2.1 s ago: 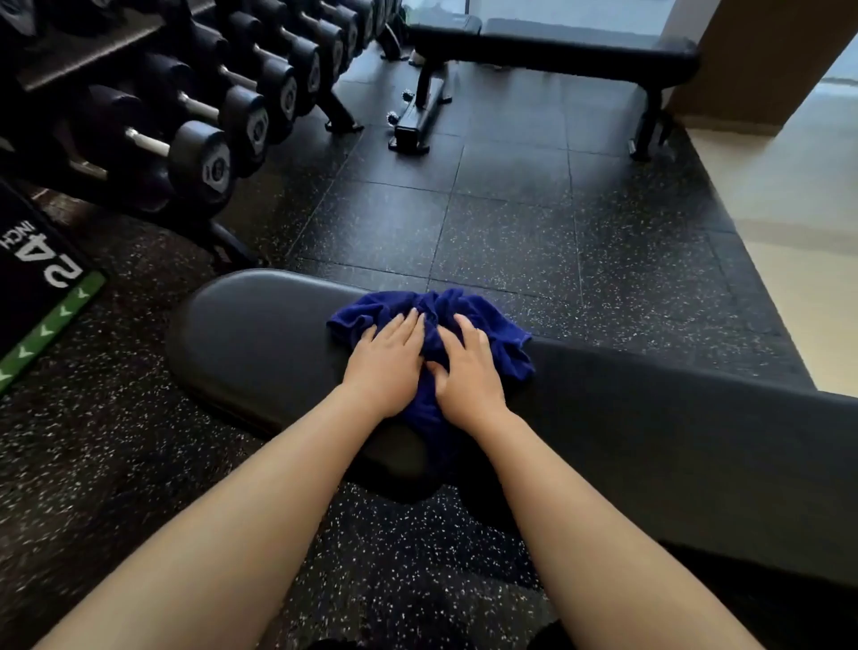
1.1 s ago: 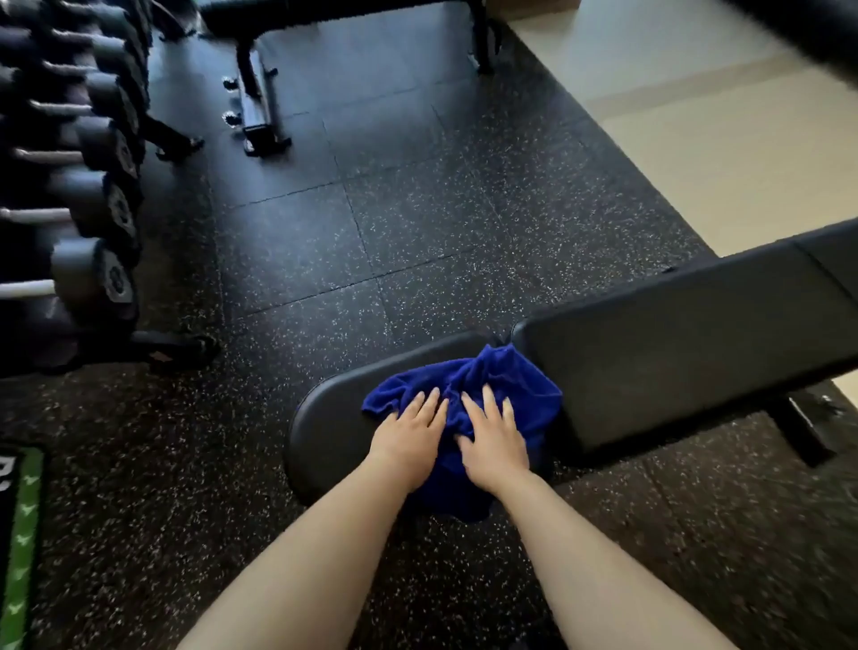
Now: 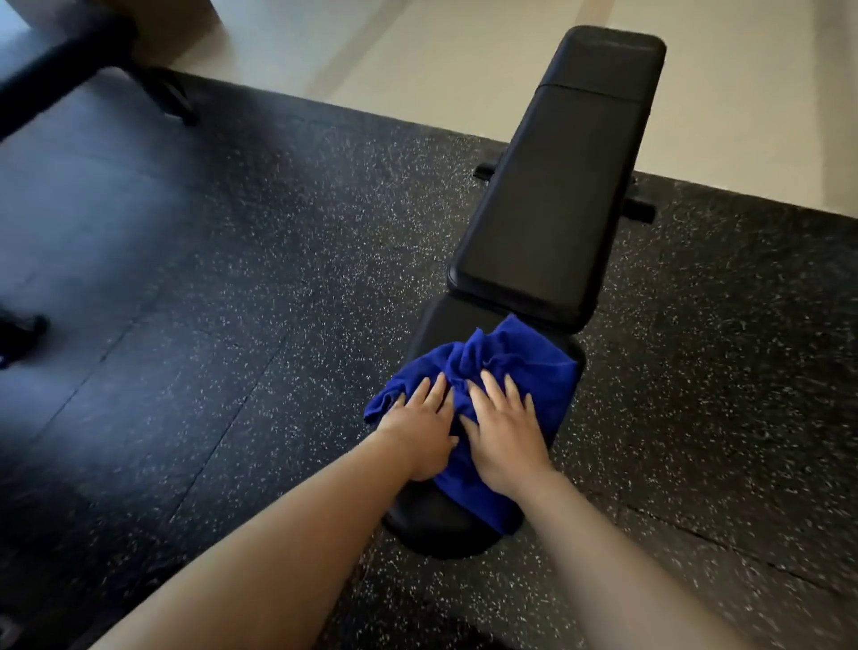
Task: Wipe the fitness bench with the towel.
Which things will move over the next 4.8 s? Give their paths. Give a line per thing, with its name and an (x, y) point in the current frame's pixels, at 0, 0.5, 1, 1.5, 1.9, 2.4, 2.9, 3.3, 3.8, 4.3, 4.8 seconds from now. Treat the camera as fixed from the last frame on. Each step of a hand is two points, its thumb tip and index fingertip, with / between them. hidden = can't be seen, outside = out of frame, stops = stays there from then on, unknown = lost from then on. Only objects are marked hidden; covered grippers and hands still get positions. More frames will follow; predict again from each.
blue towel: (476, 399) (478, 396) (457, 437) (479, 397) (484, 359) (488, 339) (500, 334) (441, 432) (422, 421) (414, 343) (464, 316)
left hand: (453, 434)/(451, 382) (453, 417)/(460, 375) (434, 470)/(440, 415) (473, 407)/(469, 361) (480, 360)/(473, 322) (474, 341)/(471, 325) (467, 354)/(457, 318) (482, 513)/(451, 472) (444, 474)/(410, 434) (434, 377)/(402, 346) (482, 351)/(467, 320)
right hand: (463, 410)/(471, 374) (462, 409)/(475, 370) (438, 458)/(461, 413) (477, 396)/(484, 354) (481, 352)/(486, 315) (487, 340)/(480, 300) (501, 339)/(478, 285) (481, 465)/(479, 436) (431, 451)/(417, 398) (420, 350)/(402, 322) (486, 328)/(471, 297)

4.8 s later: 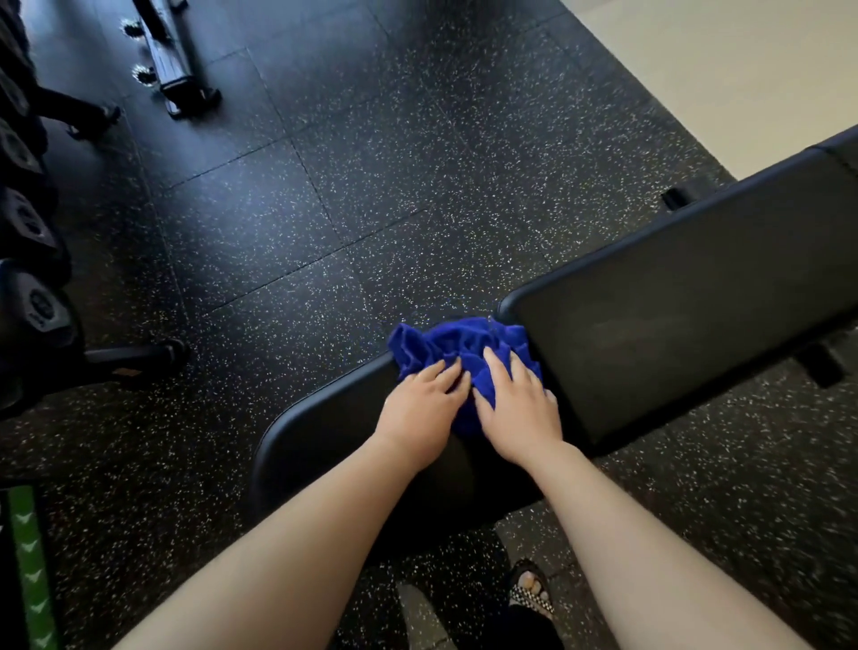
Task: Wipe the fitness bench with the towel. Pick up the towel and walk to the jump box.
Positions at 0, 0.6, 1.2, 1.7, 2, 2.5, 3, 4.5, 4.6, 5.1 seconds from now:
blue towel: (465, 359) (401, 469) (335, 511) (432, 479) (490, 440) (623, 366) (635, 329) hidden hidden (356, 490)
left hand: (452, 407)/(468, 364) (363, 523)/(385, 472) (295, 553)/(312, 485) (423, 501)/(428, 437) (484, 461)/(488, 401) (584, 359)/(597, 352) (610, 358)/(595, 346) unknown
right hand: (474, 388)/(491, 345) (386, 502)/(422, 452) (330, 576)/(315, 509) (457, 514)/(433, 458) (522, 470)/(492, 421) (670, 371)/(627, 346) (655, 370)/(668, 324) unknown

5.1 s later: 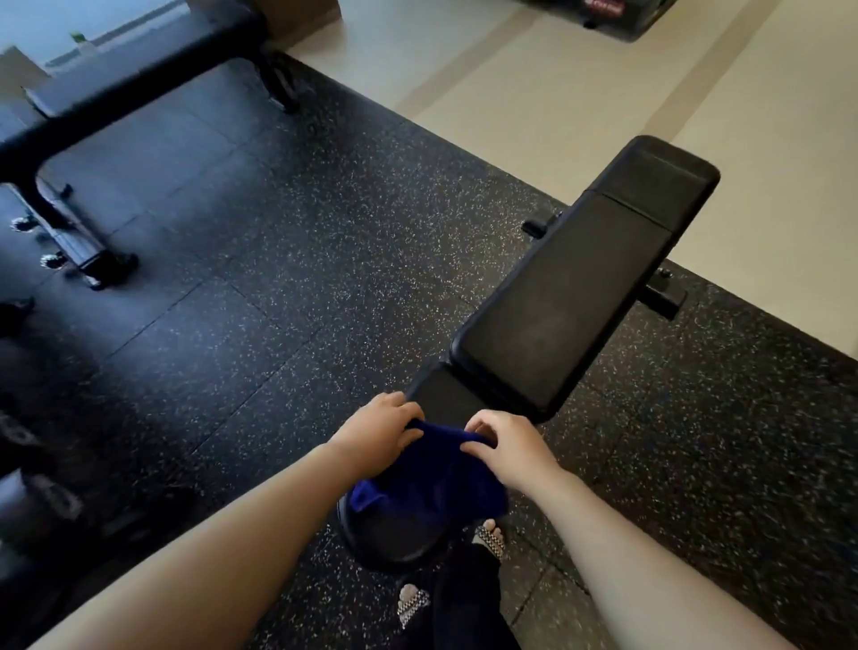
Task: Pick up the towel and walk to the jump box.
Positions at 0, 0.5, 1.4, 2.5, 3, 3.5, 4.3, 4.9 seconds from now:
blue towel: (430, 476) (435, 443) (422, 458) hidden hidden hidden hidden hidden
left hand: (420, 427)/(424, 412) (420, 450)/(426, 423) (408, 435)/(433, 414) unknown
right hand: (460, 446)/(464, 437) (441, 454)/(439, 431) (437, 475)/(469, 442) unknown

